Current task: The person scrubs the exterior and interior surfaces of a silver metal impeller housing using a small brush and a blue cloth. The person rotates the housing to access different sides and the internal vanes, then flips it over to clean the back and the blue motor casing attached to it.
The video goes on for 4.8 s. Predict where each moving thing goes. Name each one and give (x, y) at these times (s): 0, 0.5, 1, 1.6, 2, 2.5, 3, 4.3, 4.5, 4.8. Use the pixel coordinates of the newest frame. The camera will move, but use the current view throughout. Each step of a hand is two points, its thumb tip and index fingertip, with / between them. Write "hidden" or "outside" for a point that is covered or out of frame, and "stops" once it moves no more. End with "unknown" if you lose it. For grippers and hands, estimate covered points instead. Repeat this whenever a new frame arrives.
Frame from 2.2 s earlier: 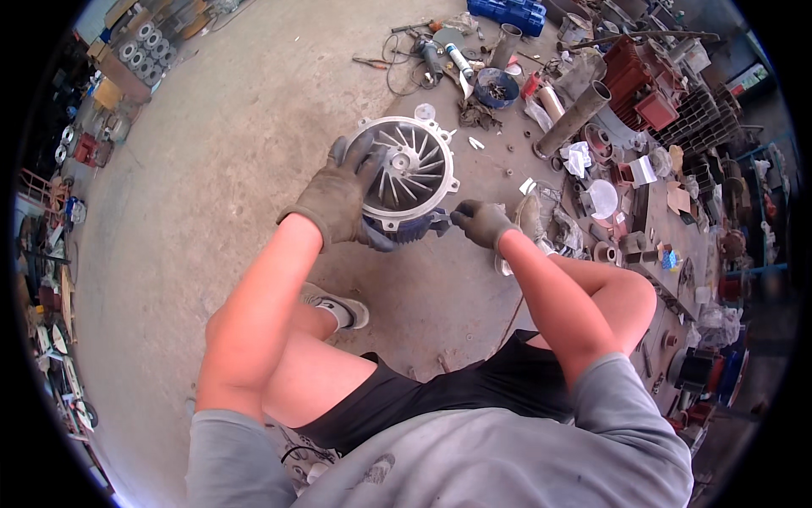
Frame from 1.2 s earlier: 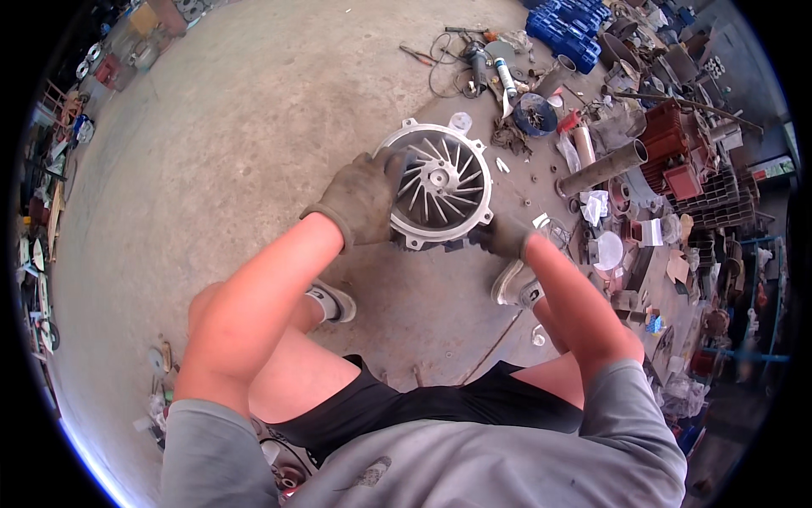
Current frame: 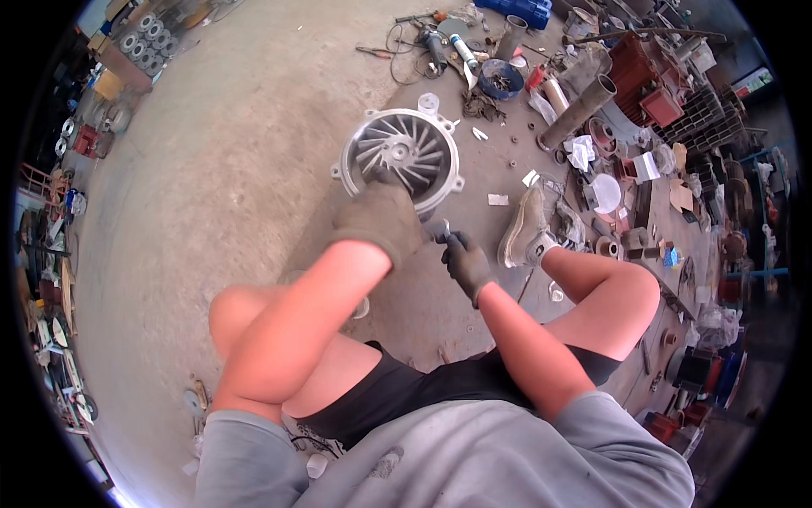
small steel wrench: (445, 231) (457, 198) (446, 209) (433, 222) (439, 221) (447, 219) (455, 217) (461, 225) (459, 224) (447, 231)
left hand: (431, 233)/(373, 174) (407, 221)/(384, 135) (383, 200)/(389, 134) (382, 202)/(382, 133) (379, 197)/(382, 135) (382, 204)/(378, 136) (385, 200)/(388, 135) (383, 204)/(379, 139) (414, 214)/(371, 156) (426, 214)/(408, 128)
right hand: (449, 236)/(439, 243) (455, 207)/(456, 202) (465, 188)/(440, 182) (430, 228)/(423, 235) (456, 201)/(458, 194) (463, 201)/(460, 193) (458, 221)/(455, 233) (458, 239)/(448, 246) (463, 236)/(456, 242) (461, 238)/(455, 239)

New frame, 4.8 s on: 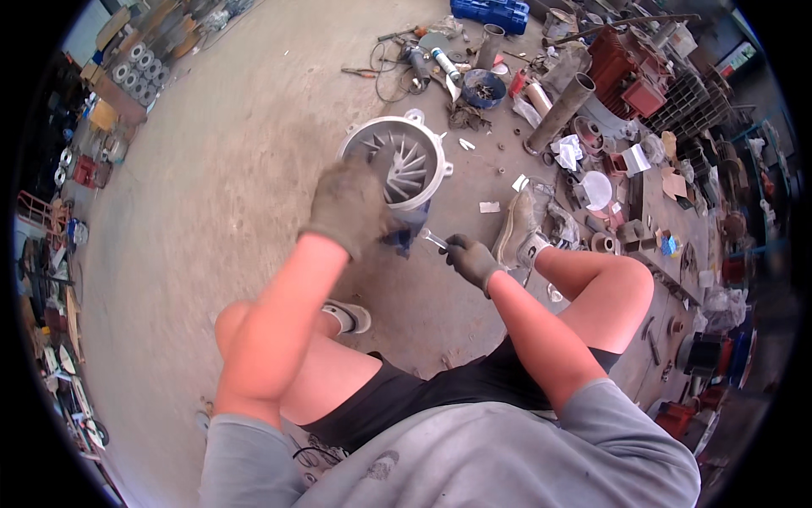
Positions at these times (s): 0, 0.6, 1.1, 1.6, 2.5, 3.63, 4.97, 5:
small steel wrench: (436, 241) (437, 238) (438, 235) (445, 206) hidden (426, 230) (441, 225) (443, 225)
left hand: (410, 226)/(385, 147) (369, 209)/(353, 143) (373, 212)/(354, 146) (374, 218)/(349, 149) (370, 212)/(356, 145) (381, 236)/(357, 148) (368, 223)/(354, 148) (367, 221)/(354, 147)
right hand: (450, 246)/(445, 249) (433, 198)/(433, 190) (441, 239)/(443, 243) (446, 206)/(456, 211) (439, 209)/(429, 198) (436, 233)/(434, 239) (442, 230)/(438, 240) (443, 234)/(435, 244)

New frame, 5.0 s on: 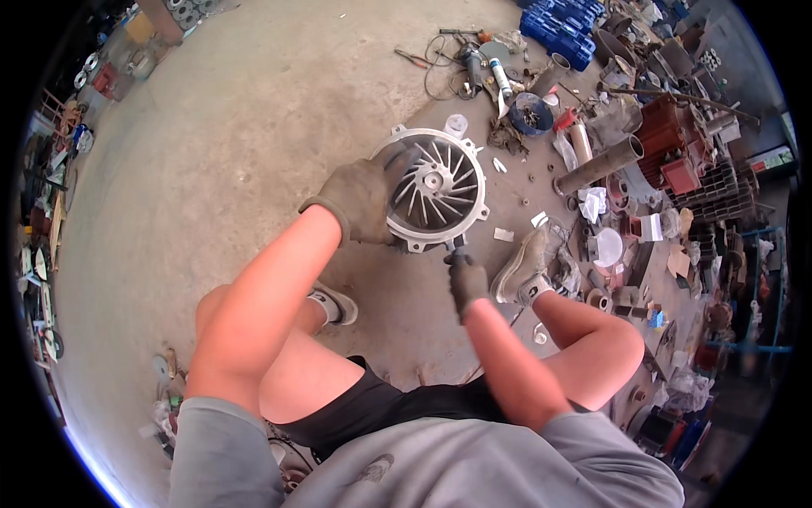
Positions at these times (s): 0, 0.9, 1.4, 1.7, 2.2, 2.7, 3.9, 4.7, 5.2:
small steel wrench: (458, 245) (459, 244) (460, 243) (439, 251) (446, 252) (459, 243) (452, 239) hidden hidden
left hand: (392, 229)/(400, 146) (403, 232)/(405, 147) (398, 240)/(397, 156) (393, 232)/(398, 149) (399, 235)/(397, 149) (400, 239)/(402, 151) (395, 237)/(397, 153) (400, 238)/(392, 181) (403, 233)/(403, 147)
right hand: (456, 254)/(445, 261) (465, 234)/(465, 230) (459, 240)/(459, 250) (439, 259)/(431, 259) (442, 261)/(433, 264) (462, 241)/(466, 247) (438, 249)/(425, 255) (446, 235)/(446, 233) (466, 236)/(451, 228)

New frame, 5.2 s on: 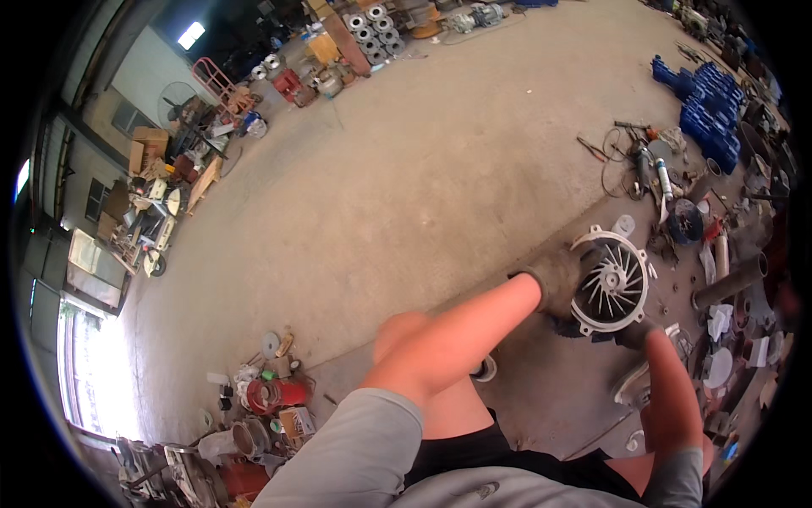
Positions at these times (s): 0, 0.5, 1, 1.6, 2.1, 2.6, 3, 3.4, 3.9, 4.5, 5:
small steel wrench: hidden hidden (630, 321) (624, 336) (612, 337) (600, 337) (605, 336) (610, 335) (616, 334) (596, 339) (602, 340)
left hand: (578, 318)/(598, 246) (588, 321)/(603, 251) (595, 337)/(583, 259) (586, 342)/(609, 261) (570, 304)/(595, 253) (578, 317)/(596, 254) (577, 319)/(597, 257) (574, 321)/(590, 256) (582, 324)/(599, 258) (576, 320)/(591, 256) (575, 321)/(589, 258)
right hand: (615, 335)/(605, 324) (606, 337)/(604, 342) (631, 325)/(628, 325) (617, 335)/(617, 330) (624, 317)/(621, 308) (602, 343)/(602, 341) (618, 322)/(621, 321) (614, 325)/(614, 329) (618, 333)/(618, 337) (594, 340)/(594, 339) (616, 323)/(620, 323)

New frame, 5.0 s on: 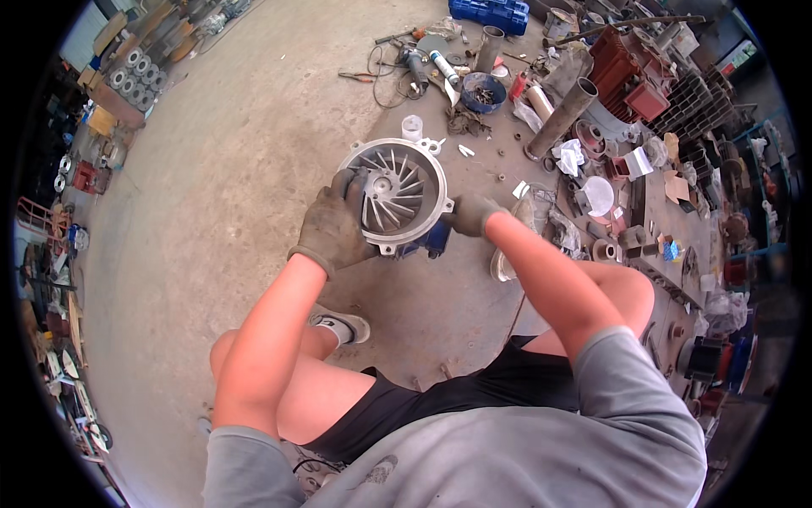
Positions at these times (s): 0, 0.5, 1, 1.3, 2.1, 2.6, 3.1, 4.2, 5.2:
left hand: (379, 242)/(355, 178) (384, 240)/(357, 176) (373, 239)/(359, 171) (369, 238)/(359, 170) (412, 226)/(357, 177) (377, 251)/(359, 166) (360, 225)/(354, 169) stops
right hand: (437, 216)/(445, 213) (447, 207)/(428, 200) (448, 231)/(453, 232) (440, 238)/(442, 244) (450, 237)/(447, 241) (442, 211)/(444, 207) (437, 208)/(438, 206) (436, 215)/(444, 232) (440, 218)/(441, 227)

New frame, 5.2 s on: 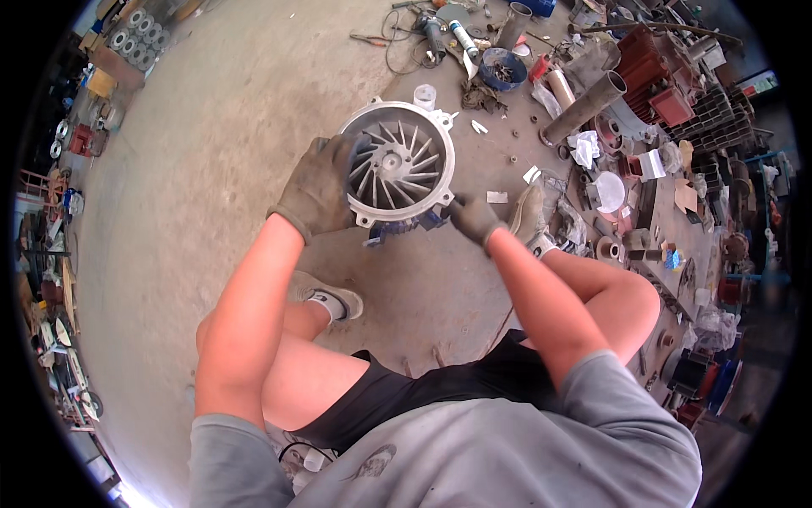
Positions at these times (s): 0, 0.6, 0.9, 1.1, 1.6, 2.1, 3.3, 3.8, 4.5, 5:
small steel wrench: hidden hidden hidden hidden (444, 217) hidden hidden (424, 227) hidden hidden
left hand: (363, 203)/(359, 140) (360, 205)/(352, 141) (351, 199)/(346, 139) (354, 198)/(349, 138) (375, 227)/(343, 158) (368, 229)/(359, 177) (369, 208)/(348, 145) (362, 208)/(351, 140) (370, 218)/(350, 146) (369, 226)/(352, 153)
right hand: (445, 199)/(445, 208) (446, 201)/(445, 214) (438, 208)/(432, 219) (436, 207)/(432, 216) (444, 217)/(440, 231) (430, 214)/(438, 224) (428, 217)/(433, 234) (425, 226)/(413, 237) (424, 220)/(435, 229) (429, 222)/(437, 233)

